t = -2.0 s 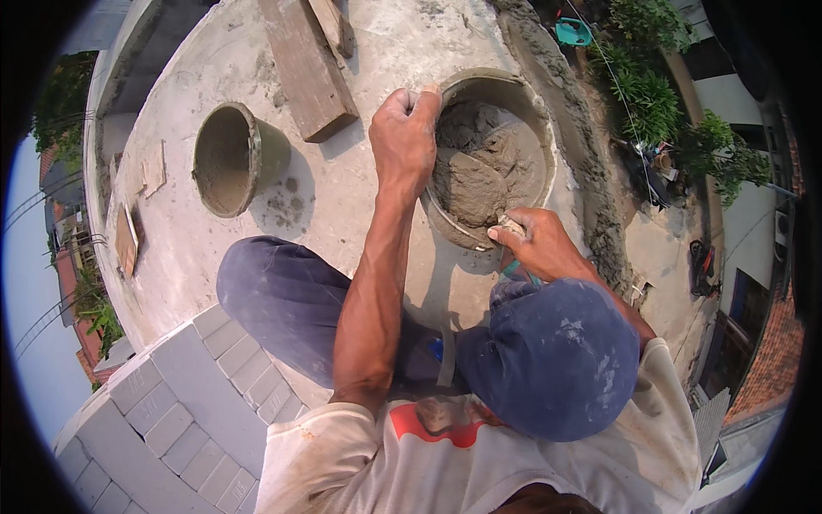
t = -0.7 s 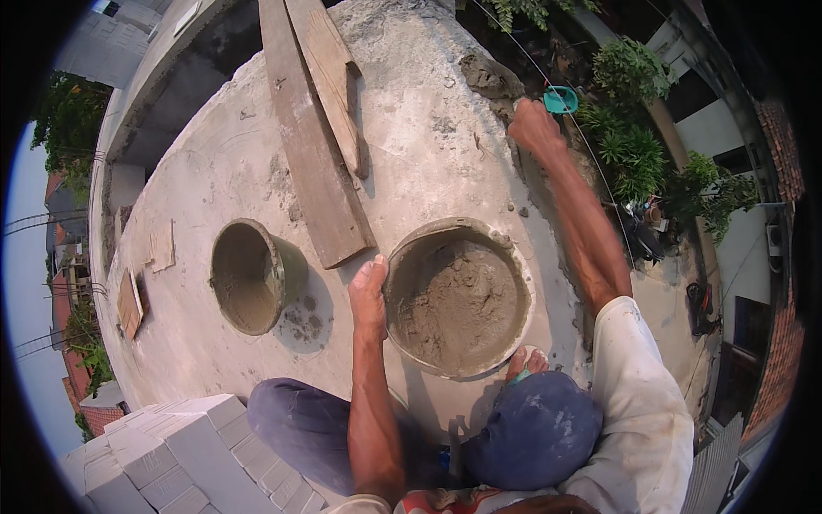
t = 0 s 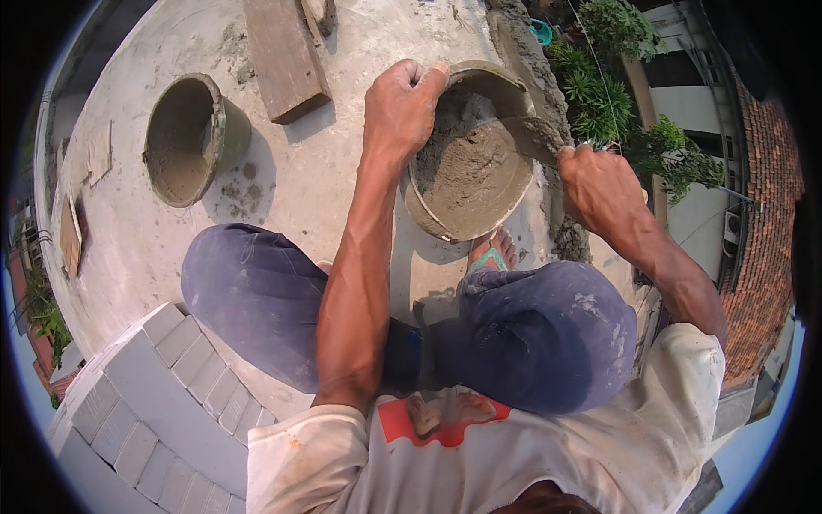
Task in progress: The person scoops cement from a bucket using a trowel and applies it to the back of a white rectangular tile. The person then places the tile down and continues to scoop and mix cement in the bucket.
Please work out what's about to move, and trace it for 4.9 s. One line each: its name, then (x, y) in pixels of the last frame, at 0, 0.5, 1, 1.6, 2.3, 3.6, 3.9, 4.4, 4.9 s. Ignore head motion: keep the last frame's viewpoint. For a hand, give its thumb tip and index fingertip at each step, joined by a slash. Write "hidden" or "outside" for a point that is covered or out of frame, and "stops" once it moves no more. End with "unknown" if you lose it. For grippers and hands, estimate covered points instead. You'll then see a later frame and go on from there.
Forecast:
metal masonry trowel: (539, 141) (477, 204) (499, 160) (488, 166) (446, 193) outside outside (522, 122) (460, 168)
pale bucket of wet cement: (470, 152) (477, 157) (478, 155) (471, 156) (471, 154) (412, 159) (425, 148) (460, 149) (471, 158)
left hand: (442, 68)/(420, 100) (444, 74)/(429, 107) (427, 74)/(413, 108) (430, 77)/(412, 112) (410, 75)/(403, 110) (331, 108)/(344, 113) (341, 93)/(357, 101) (405, 74)/(403, 98) (438, 77)/(417, 107)
right hand: (580, 180)/(583, 168) (500, 234)/(504, 240) (534, 198)/(519, 211) (546, 217)/(540, 191) (478, 243)/(478, 222) outside (518, 9)/(522, 4) (554, 176)/(560, 157) (500, 207)/(497, 181)

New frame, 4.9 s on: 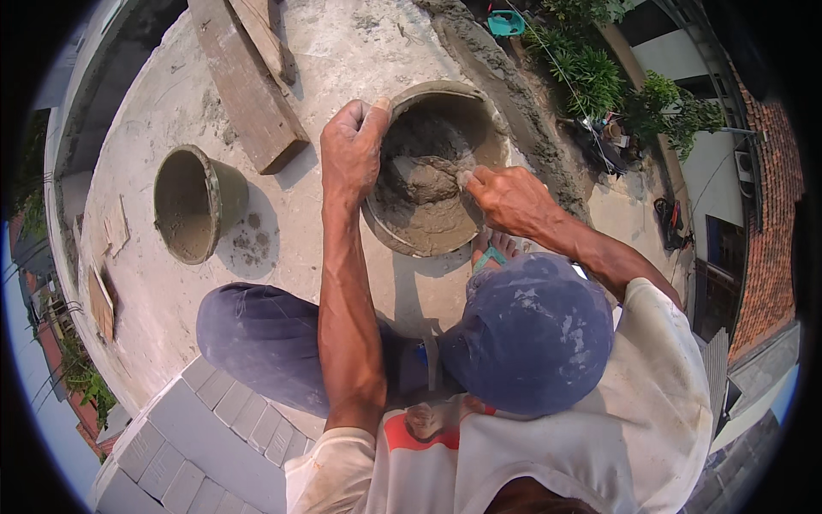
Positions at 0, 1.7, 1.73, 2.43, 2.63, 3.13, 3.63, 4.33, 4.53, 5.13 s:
metal masonry trowel: (437, 179) (432, 80) (420, 70) (346, 108) (339, 84) outside outside outside outside (373, 11)
pale bucket of wet cement: (434, 168) (344, 60) (344, 60) (329, 49) (332, 44) (326, 48) (328, 42) outside outside (314, 2)
left hand: (381, 103)/(372, 135) (287, 46)/(295, 66) (288, 48)/(296, 67) (268, 53)/(280, 70) (265, 47)/(278, 61) (252, 50)/(270, 53) (255, 47)/(271, 49) outside/(281, 5) outside outside/(275, 17)
right hand: (485, 206)/(475, 182) (475, 116)/(491, 108) (467, 104)/(483, 97) (367, 115)/(384, 112) (368, 99)/(393, 103) outside outside (427, 8)/outside outside (412, 16)/(406, 11)

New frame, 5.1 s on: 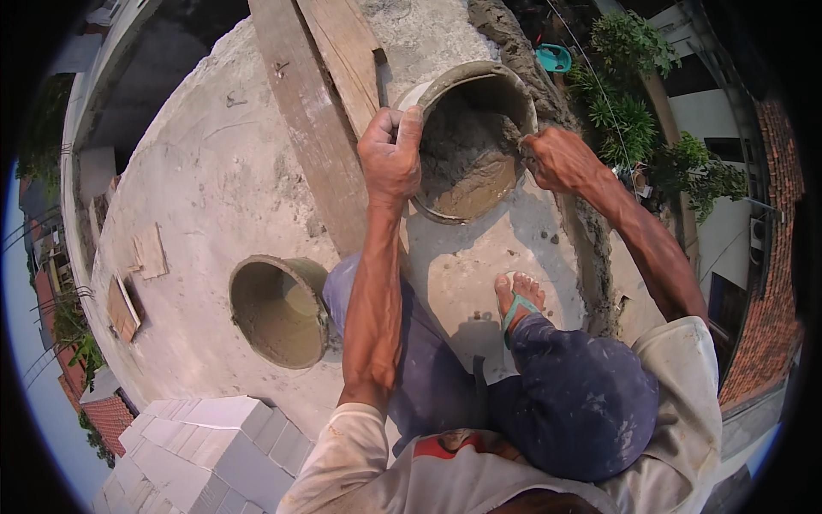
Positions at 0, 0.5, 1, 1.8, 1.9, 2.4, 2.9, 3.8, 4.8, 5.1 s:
metal masonry trowel: (505, 135) (502, 126) (482, 147) (466, 169) (469, 154) (497, 9) outside (516, 127) (465, 162) (471, 140)
pale bucket of wet cement: (470, 141) (471, 142) (469, 145) (472, 125) (469, 117) (462, 105) (464, 100) (469, 146) (469, 118) (462, 108)
left hand: (417, 111)/(414, 134) (410, 111)/(409, 134) (407, 118)/(405, 141) (407, 102)/(415, 123) (399, 89)/(409, 107) (386, 83)/(399, 111) (393, 85)/(405, 109) (457, 120)/(446, 136) (404, 90)/(411, 111) (398, 78)/(409, 101)
right hand: (545, 165)/(538, 150) (541, 180)/(543, 160) (534, 179)/(524, 154) (492, 207)/(498, 201) (503, 198)/(511, 202) (518, 43)/(530, 63) (491, 5)/(491, 5) (542, 154)/(545, 152) (505, 199)/(509, 198) (513, 184)/(522, 188)

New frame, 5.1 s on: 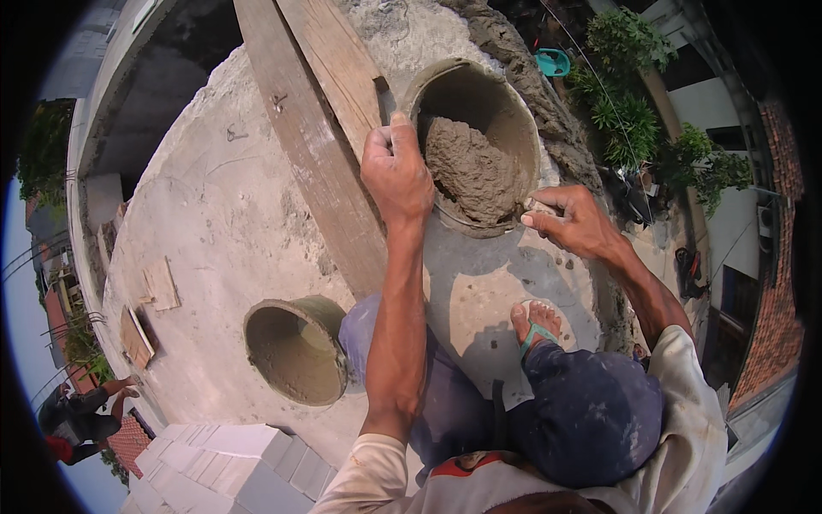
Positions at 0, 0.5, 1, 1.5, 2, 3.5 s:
metal masonry trowel: (480, 177) (503, 99) outside (491, 7) (505, 149) (485, 220)
pale bucket of wet cement: (470, 146) (464, 145) (461, 142) (478, 135) (485, 164) (502, 174)
left hand: (400, 118)/(413, 141) (392, 123)/(407, 142) (390, 136)/(403, 151) (412, 129)/(423, 143) (412, 130)/(422, 148) (437, 144)/(442, 157)
right hand: (526, 222)/(535, 223) (552, 150)/(558, 168) outside/(485, 5) (512, 33)/(517, 27) (548, 202)/(552, 183) (513, 262)/(518, 267)

